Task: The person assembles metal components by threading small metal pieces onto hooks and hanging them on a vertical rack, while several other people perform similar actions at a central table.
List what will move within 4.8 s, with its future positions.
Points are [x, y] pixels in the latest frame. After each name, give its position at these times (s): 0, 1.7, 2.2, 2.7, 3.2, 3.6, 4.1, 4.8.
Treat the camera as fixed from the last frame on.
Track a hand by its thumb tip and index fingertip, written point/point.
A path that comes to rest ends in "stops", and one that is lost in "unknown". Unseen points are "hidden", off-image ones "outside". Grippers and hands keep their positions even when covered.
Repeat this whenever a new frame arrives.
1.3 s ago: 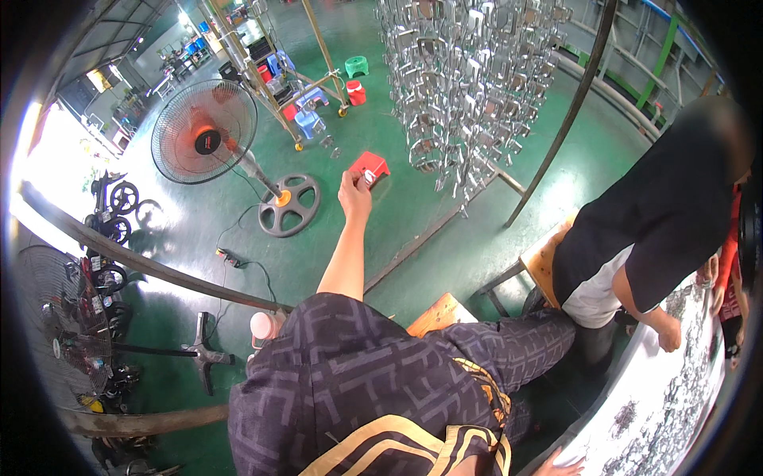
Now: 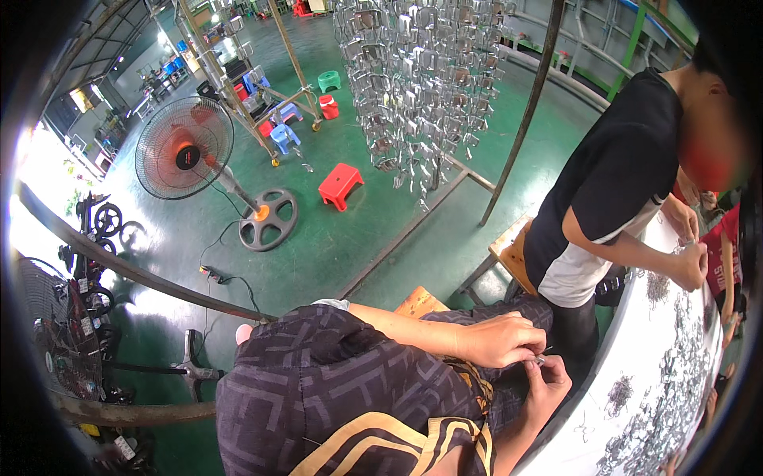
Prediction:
bunch of metal buckles on wire hooks: [539, 359] outside outside [483, 470] [508, 458] [529, 429] [535, 417] [545, 408]
silver metal buckle: hidden hidden [425, 204] [426, 209] [426, 221] [431, 225] [427, 225] [419, 220]
left hand: [530, 360]/[533, 354] [451, 277]/[450, 271] [420, 213]/[413, 201] [423, 207]/[419, 202] [423, 216]/[419, 216] [431, 221]/[425, 221] [427, 220]/[419, 219] [418, 213]/[415, 206]
right hand: [526, 362]/[533, 362] outside outside outside [511, 461]/[510, 463] [537, 433]/[534, 433] [542, 413]/[535, 420] [551, 405]/[545, 410]

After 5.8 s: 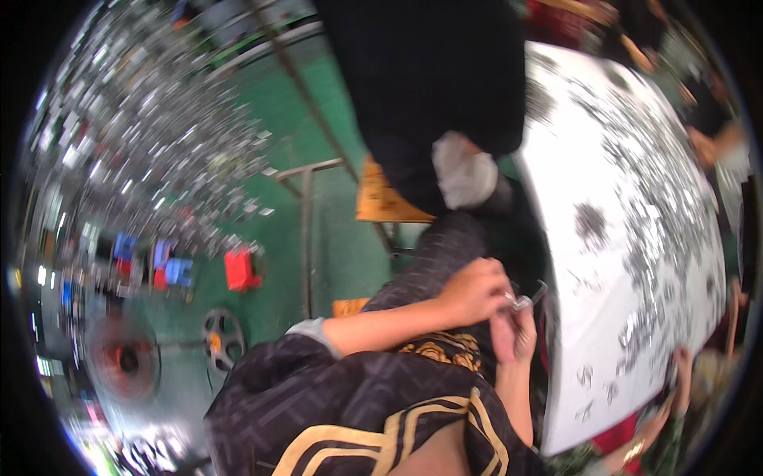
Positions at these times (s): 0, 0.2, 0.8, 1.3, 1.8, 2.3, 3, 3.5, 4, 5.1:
bunch of metal buckles on wire hooks: [520, 303] [535, 295] [620, 275] [594, 294] [595, 306] [592, 305] [590, 302] [588, 301] [586, 301] [589, 308]
left hand: [502, 300]/[502, 291] [479, 289]/[472, 284] [470, 296]/[464, 295] [564, 378]/[565, 372] [571, 401]/[582, 393] [572, 398]/[577, 389] [569, 393]/[572, 387] [553, 389]/[555, 381] [550, 380]/[551, 373] [469, 224]/[472, 216]
right hand: [526, 304]/[519, 299] [547, 298]/[545, 292] [618, 275]/[624, 272] [591, 291]/[596, 293] [592, 299]/[597, 300] [590, 297]/[593, 298] [588, 299]/[592, 299] [588, 293]/[592, 292] [586, 296]/[590, 294] [590, 299]/[593, 297]

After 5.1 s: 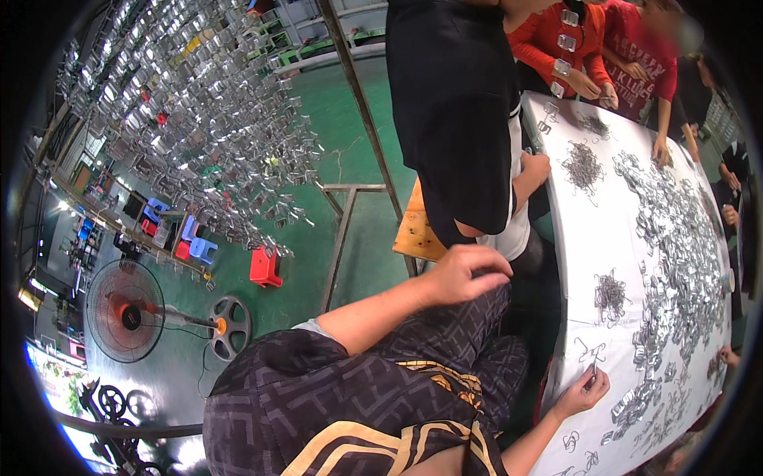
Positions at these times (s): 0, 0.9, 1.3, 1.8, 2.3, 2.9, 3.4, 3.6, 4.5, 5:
bunch of metal buckles on wire hooks: [591, 378] [590, 377] [589, 374] [590, 374] [592, 376] [559, 358] [549, 364] [572, 392] [565, 371] [554, 382]
left hand: [501, 281]/[505, 274] outside outside outside [541, 251]/[558, 237] [555, 356]/[564, 349] [547, 362]/[552, 358] [547, 364]/[553, 362] [550, 370]/[553, 365] [572, 337]/[574, 336]
right hand: [594, 370]/[597, 369] [592, 368]/[595, 368] [590, 368]/[594, 367] [590, 366]/[594, 366] [591, 367]/[596, 366] [551, 360]/[558, 358] [538, 367]/[547, 363] [567, 379]/[579, 374] [575, 374]/[568, 374] [558, 387]/[555, 386]

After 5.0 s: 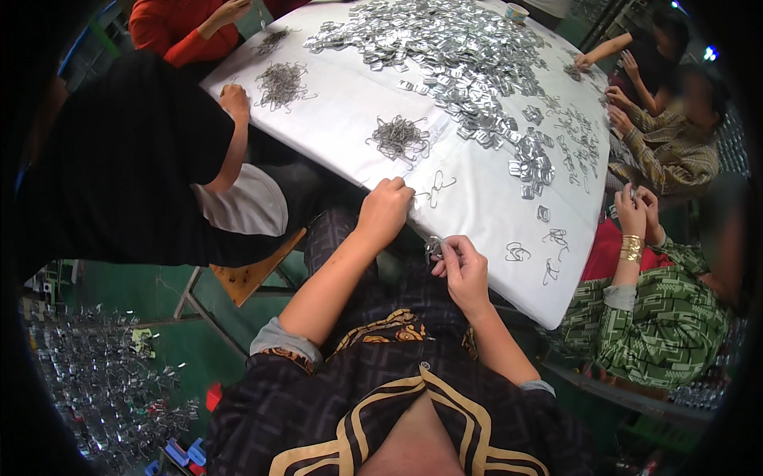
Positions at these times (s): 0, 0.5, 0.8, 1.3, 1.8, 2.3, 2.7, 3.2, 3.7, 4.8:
bunch of metal buckles on wire hooks: [434, 248] [439, 245] [432, 238] [423, 239] [423, 242] [422, 237] [433, 244] [437, 272] [421, 273] [422, 252]
silver metal buckle: [544, 213] [544, 213] [544, 213] [544, 213] [503, 206] [425, 226] hidden hidden hidden hidden
bent wire hook: [423, 196] [413, 193] [423, 221] hidden hidden hidden hidden hidden hidden hidden
bent wire hook: hidden hidden [434, 196] [434, 196] [434, 196] [434, 196] [434, 196] [434, 196] [434, 193] [420, 243]
left hand: [407, 201]/[408, 198] [410, 193]/[407, 190] [421, 235]/[417, 230] [410, 232]/[412, 231] [412, 237]/[414, 235] [412, 242]/[411, 236] [427, 205]/[424, 202] [480, 235]/[493, 234] [427, 196]/[419, 196] [412, 248]/[412, 243]
right hand: [441, 247]/[440, 248] [442, 245]/[442, 243] [436, 243]/[435, 240] [504, 212]/[515, 208] [496, 209]/[500, 207] [428, 234]/[430, 232] [435, 251]/[438, 249] [439, 278]/[442, 273] [429, 278]/[432, 273] [423, 261]/[426, 257]

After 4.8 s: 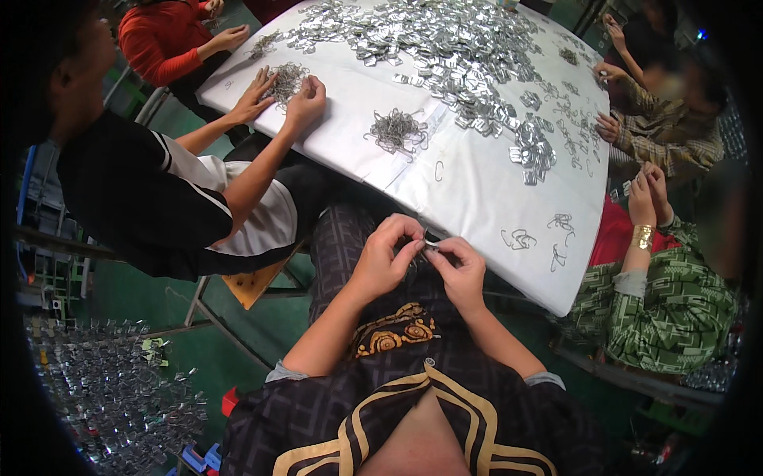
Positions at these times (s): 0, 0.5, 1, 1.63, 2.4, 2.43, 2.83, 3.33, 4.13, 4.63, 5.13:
bunch of metal buckles on wire hooks: [428, 246] [421, 251] [419, 253] [425, 246] [436, 244] [436, 246] [430, 254] [438, 246] [421, 244] [414, 247] [406, 252]
silver metal buckle: [531, 177] [532, 177] [496, 190] [441, 212] hidden hidden hidden hidden hidden hidden hidden
bent wire hook: [439, 170] [439, 170] [439, 170] [439, 170] [438, 172] [439, 171] [435, 187] [436, 186] [420, 228] hidden hidden
left hand: [418, 243]/[417, 238] [411, 245]/[414, 241] [410, 247]/[413, 243] [416, 242]/[417, 238] [433, 195]/[435, 175] [436, 195]/[438, 176] [426, 193]/[424, 192] [428, 196]/[424, 193] [413, 234]/[415, 232] [407, 238]/[407, 236] [398, 244]/[398, 241]
right hand: [429, 255]/[432, 251] [519, 184]/[538, 173] [490, 197]/[494, 187] [449, 218]/[444, 198] [444, 250]/[439, 234] [444, 251]/[439, 235] [443, 256]/[436, 239] [450, 249]/[456, 230] [511, 173]/[531, 160] [495, 162]/[501, 146] [496, 196]/[504, 185]

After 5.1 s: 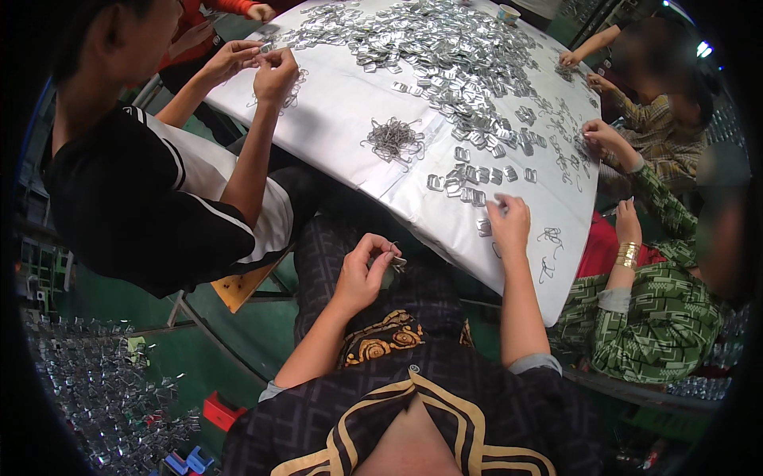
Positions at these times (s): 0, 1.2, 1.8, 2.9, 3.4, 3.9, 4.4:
bunch of metal buckles on wire hooks: [397, 262] [405, 244] [404, 236] [413, 235] [423, 237] [412, 238] [411, 236]
left hand: [389, 254]/[389, 251] [395, 253]/[393, 245] [397, 148]/[391, 127] [405, 155]/[403, 157] [454, 196]/[451, 194] [403, 172]/[411, 166] [376, 173]/[375, 173]
right hand: [486, 208]/[495, 197] [416, 244]/[412, 232] [416, 238]/[413, 230] stops

